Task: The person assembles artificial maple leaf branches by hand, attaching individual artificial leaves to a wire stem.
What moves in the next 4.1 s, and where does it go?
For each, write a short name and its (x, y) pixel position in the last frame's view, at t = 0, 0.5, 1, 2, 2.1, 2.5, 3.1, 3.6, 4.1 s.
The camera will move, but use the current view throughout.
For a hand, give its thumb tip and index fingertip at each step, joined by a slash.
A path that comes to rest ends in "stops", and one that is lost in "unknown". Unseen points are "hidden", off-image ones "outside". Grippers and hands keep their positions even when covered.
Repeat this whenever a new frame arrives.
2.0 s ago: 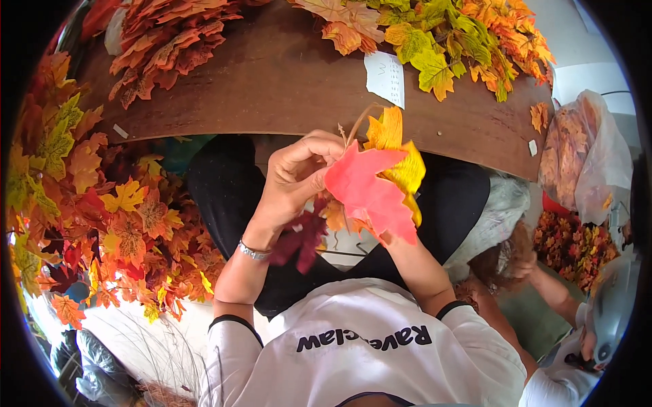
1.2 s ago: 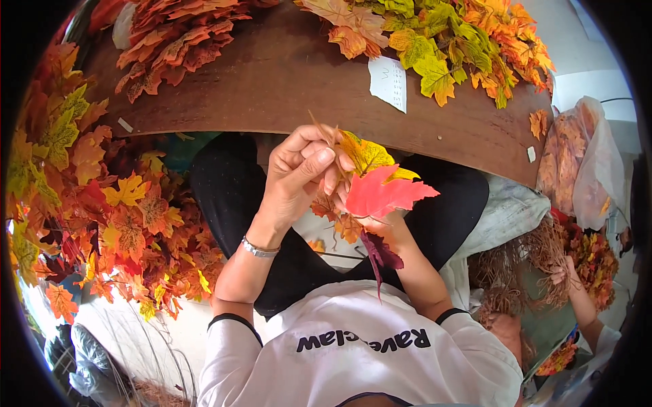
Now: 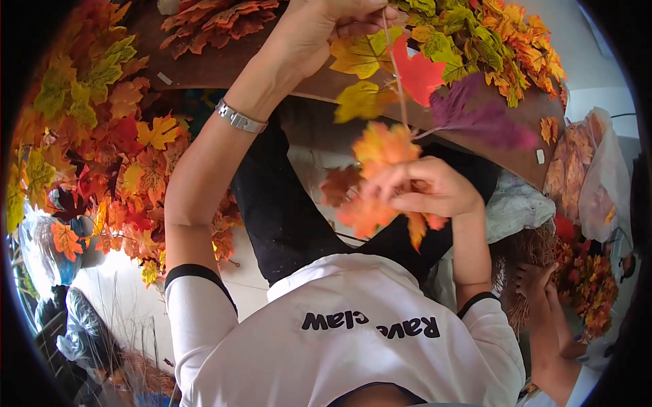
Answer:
wire stem branch with multicolored maple leaves: (399, 107) (234, 133) (241, 209) (305, 195) (311, 197) (318, 247) (324, 215) (325, 218) (341, 209)
salmon-orange maple leaf sprig: hidden hidden hidden hidden hidden outside outside outside (366, 84)
left hand: outside (311, 7)/(304, 13) (277, 145)/(269, 140) (339, 139)/(338, 135) (340, 139)/(339, 136) (355, 205)/(356, 198) (370, 174)/(371, 169) (358, 156)/(358, 149) (356, 134)/(360, 124)
right hand: (400, 207)/(387, 199) (195, 166)/(151, 221) (229, 295)/(213, 249) (359, 116)/(348, 125) (356, 60)/(350, 70) outside outside outside (398, 117)/(383, 119)

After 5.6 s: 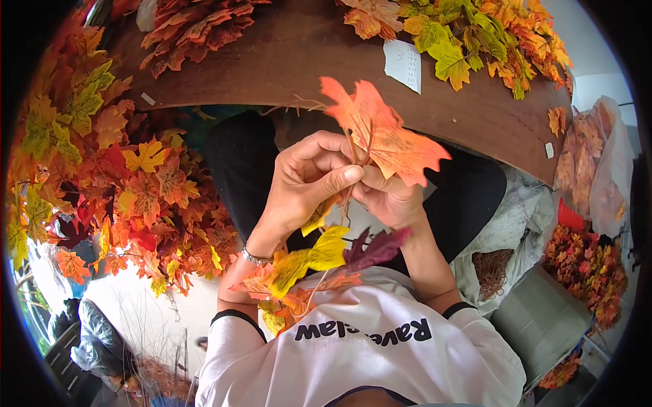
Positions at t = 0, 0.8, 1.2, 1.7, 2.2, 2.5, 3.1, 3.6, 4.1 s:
wire stem branch with multicolored maple leaves: (331, 249) (326, 225) (349, 211) (335, 198) (333, 196) (335, 202) (344, 212) (344, 214) (335, 218)
salmon-orange maple leaf sprig: (379, 130) (346, 129) (362, 142) (381, 146) (379, 145) (381, 145) (383, 151) (386, 153) (351, 170)
red and dark purple leaf sprig: hidden hidden hidden hidden outside outside (473, 93) (516, 107) (372, 80)
left hand: (354, 166)/(355, 151) (331, 135)/(327, 132) (362, 136)/(362, 132) (363, 134)/(363, 137) (358, 134)/(361, 136) (358, 133)/(357, 132) (364, 137)/(364, 132) (366, 137)/(367, 133) (357, 136)/(357, 126)
right hand: (370, 167)/(356, 147) (376, 184)/(375, 175) (387, 137)/(371, 133) outside unknown

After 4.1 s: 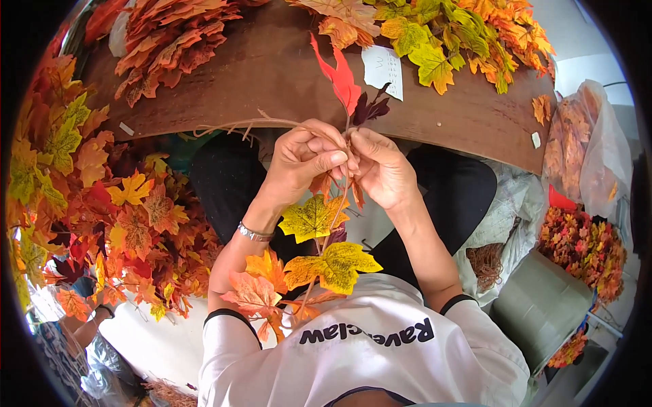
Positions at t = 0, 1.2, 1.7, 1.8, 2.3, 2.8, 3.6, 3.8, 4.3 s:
salmon-orange maple leaf sprig: (338, 187) (336, 191) (335, 195) (334, 195) (329, 189) (315, 186) (321, 185) (326, 181) (326, 181)
red and dark purple leaf sprig: (352, 94) (369, 95) (371, 101) (373, 103) (367, 114) (321, 117) (329, 121) (303, 100) (324, 113)
yellow-orange maple leaf sprig: hidden hidden hidden hidden hidden hidden outside (365, 81) (373, 97)
left hand: (341, 154)/(341, 143) (342, 153)/(338, 139) (343, 155)/(340, 141) (344, 155)/(341, 141) (339, 151)/(340, 144) (316, 141)/(318, 135) (326, 142)/(326, 136) (326, 137)/(325, 126) (328, 138)/(326, 129)
right hand: (364, 133)/(350, 141) (366, 134)/(349, 140) (361, 145)/(354, 152) (362, 148)/(355, 154) (357, 155)/(353, 155) (372, 85)/(367, 81) outside (374, 88)/(365, 78) (370, 119)/(363, 117)

